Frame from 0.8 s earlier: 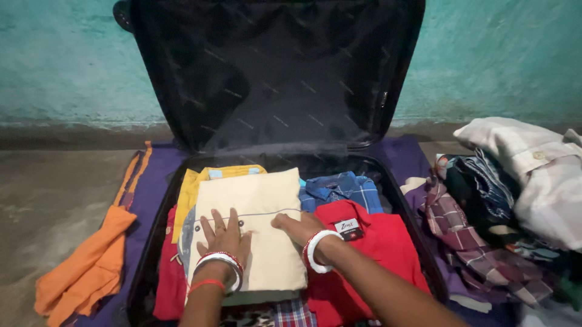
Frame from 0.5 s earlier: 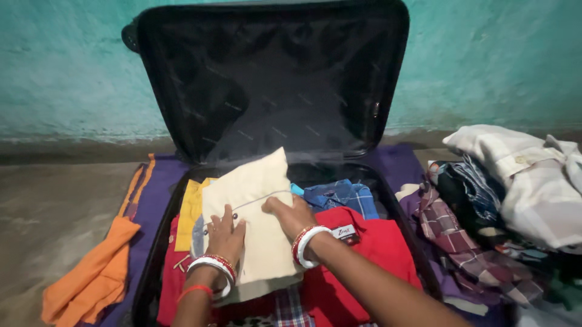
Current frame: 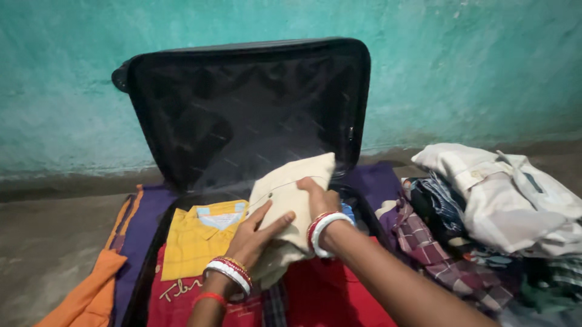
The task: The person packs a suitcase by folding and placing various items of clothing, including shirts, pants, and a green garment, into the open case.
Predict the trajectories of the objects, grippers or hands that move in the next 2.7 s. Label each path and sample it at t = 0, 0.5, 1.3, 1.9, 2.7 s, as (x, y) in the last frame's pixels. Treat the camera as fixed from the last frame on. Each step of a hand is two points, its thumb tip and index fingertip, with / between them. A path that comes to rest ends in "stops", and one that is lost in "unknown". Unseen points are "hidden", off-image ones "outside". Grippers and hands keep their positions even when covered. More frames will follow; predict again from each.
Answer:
cream buttoned garment: (286, 204) (313, 199) (279, 200) (296, 239) (297, 196)
left hand: (287, 218)/(270, 204) (309, 229)/(295, 180) (268, 191)/(258, 200) (277, 215)/(271, 204) (239, 200)/(240, 238)
right hand: (299, 182)/(298, 193) (333, 173)/(325, 183) (294, 204)/(314, 174) (298, 236)/(303, 217) (320, 168)/(314, 180)

